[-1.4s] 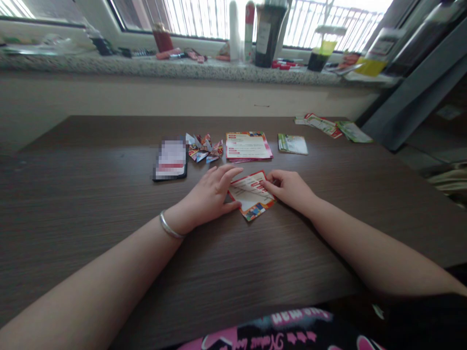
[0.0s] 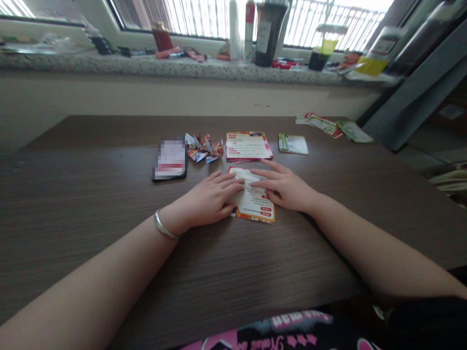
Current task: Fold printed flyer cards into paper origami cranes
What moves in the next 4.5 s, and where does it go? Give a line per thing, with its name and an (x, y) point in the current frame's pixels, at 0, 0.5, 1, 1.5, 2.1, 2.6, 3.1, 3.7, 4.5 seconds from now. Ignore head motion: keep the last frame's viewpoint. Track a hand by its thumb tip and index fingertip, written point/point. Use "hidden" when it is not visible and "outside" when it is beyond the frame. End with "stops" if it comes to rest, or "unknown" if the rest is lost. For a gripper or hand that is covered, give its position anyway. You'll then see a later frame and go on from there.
colorful printed square flyer sheet: (252, 195) (249, 197) (250, 196) (246, 189) (251, 192) (262, 210) (263, 211) (254, 215) (252, 220)
left hand: (234, 206)/(245, 188) (237, 223)/(245, 186) (240, 218)/(250, 186) (241, 212)/(247, 187) (242, 202)/(246, 194) (242, 213)/(253, 200) (242, 201)/(249, 197) (249, 201)/(241, 193) (245, 202)/(240, 200)
right hand: (267, 191)/(250, 183) (264, 220)/(249, 193) (263, 219)/(249, 199) (264, 202)/(254, 206) (267, 192)/(271, 199) (270, 192)/(273, 198) (265, 192)/(266, 192) (258, 195)/(258, 195) (253, 200)/(251, 198)

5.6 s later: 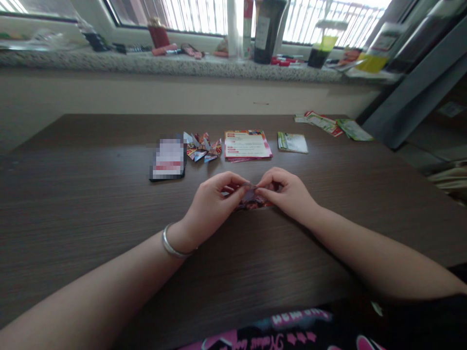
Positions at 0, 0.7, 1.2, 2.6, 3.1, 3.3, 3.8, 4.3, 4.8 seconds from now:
colorful printed square flyer sheet: (251, 197) (251, 198) (250, 200) (232, 208) (232, 207) (231, 206) (230, 204) stops
left hand: (248, 189)/(249, 189) (250, 188)/(248, 189) (250, 186)/(246, 189) (232, 184)/(230, 188) (229, 184)/(225, 188) (228, 184)/(224, 188) (225, 184)/(221, 186) stops
right hand: (256, 190)/(259, 192) (256, 191)/(257, 191) (256, 189)/(255, 190) (249, 208)/(239, 207) (249, 210)/(240, 208) (248, 211)/(239, 208) (248, 211)/(240, 212) (250, 215)/(238, 214) (251, 217)/(237, 213)

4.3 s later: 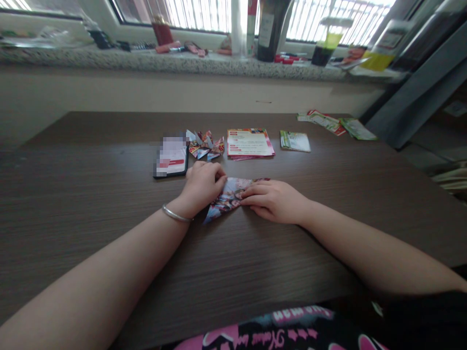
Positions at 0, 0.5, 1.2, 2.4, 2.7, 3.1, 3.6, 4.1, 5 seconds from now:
colorful printed square flyer sheet: (231, 195) (232, 195) (233, 191) (248, 179) (248, 179) (248, 180) (249, 176) stops
left hand: (226, 178)/(222, 181) (225, 177)/(221, 180) (224, 171)/(223, 166) (239, 201)/(248, 194) (237, 201)/(248, 195) (237, 201)/(247, 195) (239, 200)/(252, 192) (241, 198)/(256, 187) (213, 189)/(217, 193)
right hand: (251, 208)/(240, 207) (252, 209)/(239, 206) (251, 204)/(242, 202) (268, 190)/(266, 191) (280, 189)/(277, 192) (290, 188)/(289, 192) (272, 187)/(263, 185) (264, 193)/(255, 188) (265, 193)/(256, 189)

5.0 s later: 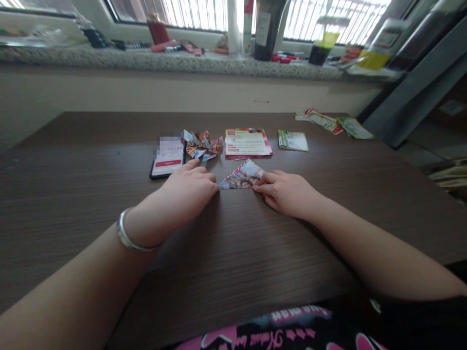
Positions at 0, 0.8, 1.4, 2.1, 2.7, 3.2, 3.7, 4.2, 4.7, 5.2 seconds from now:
colorful printed square flyer sheet: (248, 177) (248, 177) (246, 174) (250, 175) (246, 175) (246, 178) (247, 177) (247, 176) (243, 189) (242, 188)
left hand: (208, 191)/(212, 195) (207, 188)/(209, 193) (226, 193)/(230, 193) (220, 201)/(209, 204) (230, 190)/(229, 166) (230, 191)/(224, 153) (228, 186)/(234, 182) (245, 198)/(254, 192) (243, 207)/(252, 193) (242, 205)/(245, 205)
right hand: (263, 194)/(253, 190) (263, 193)/(254, 189) (267, 188)/(259, 185) (288, 177)/(292, 184) (270, 181)/(267, 172) (272, 183)/(270, 180) (274, 184)/(267, 184) (275, 195)/(270, 198) (269, 199)/(265, 201) (265, 202)/(263, 203)

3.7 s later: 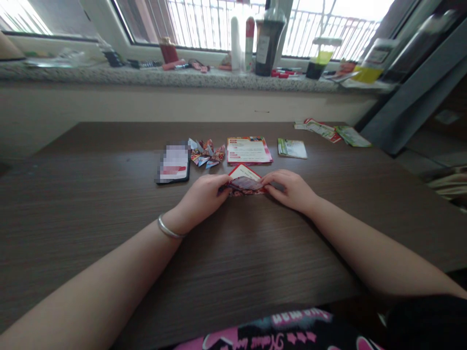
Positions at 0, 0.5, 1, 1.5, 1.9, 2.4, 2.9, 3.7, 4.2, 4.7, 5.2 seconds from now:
colorful printed square flyer sheet: (245, 182) (245, 181) (242, 192) (241, 191) (242, 188) (241, 186) (238, 185) (238, 185) (238, 184) (241, 178) (241, 177)
left hand: (230, 189)/(234, 186) (242, 198)/(251, 194) (241, 207)/(250, 195) (241, 205)/(243, 205) (248, 218)/(243, 209) (240, 197)/(237, 200) (233, 192)/(229, 196) (230, 189)/(228, 190) (229, 190)/(228, 191) (235, 191)/(238, 189) (237, 193)/(240, 190)
right hand: (267, 187)/(262, 188) (268, 196)/(265, 199) (264, 200)/(260, 202) (261, 203)/(259, 204) (262, 199)/(259, 200) (260, 202)/(257, 203) (259, 194)/(251, 191) (256, 193)/(247, 192) (255, 195)/(244, 192) (260, 190)/(249, 187) (261, 188)/(252, 186)

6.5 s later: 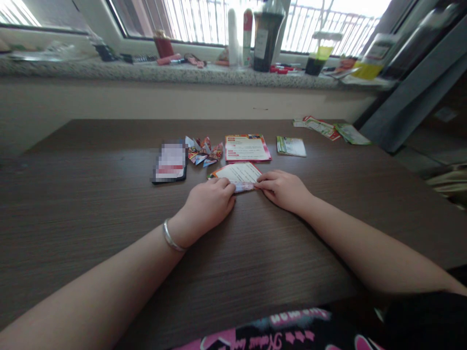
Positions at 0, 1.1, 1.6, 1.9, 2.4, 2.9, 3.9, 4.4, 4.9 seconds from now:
left hand: (235, 197)/(234, 191) (241, 203)/(242, 186) (240, 204)/(241, 186) (240, 205)/(241, 186) (242, 208)/(247, 188) (242, 208)/(247, 189) (241, 208)/(246, 189) (243, 207)/(250, 190) (235, 206)/(244, 192)
right hand: (262, 188)/(254, 188) (261, 190)/(255, 190) (263, 188)/(258, 189) (264, 188)/(257, 190) (265, 189)/(258, 191) (268, 189)/(264, 192) (262, 193)/(254, 191) (259, 195)/(257, 195) (260, 195)/(260, 197)

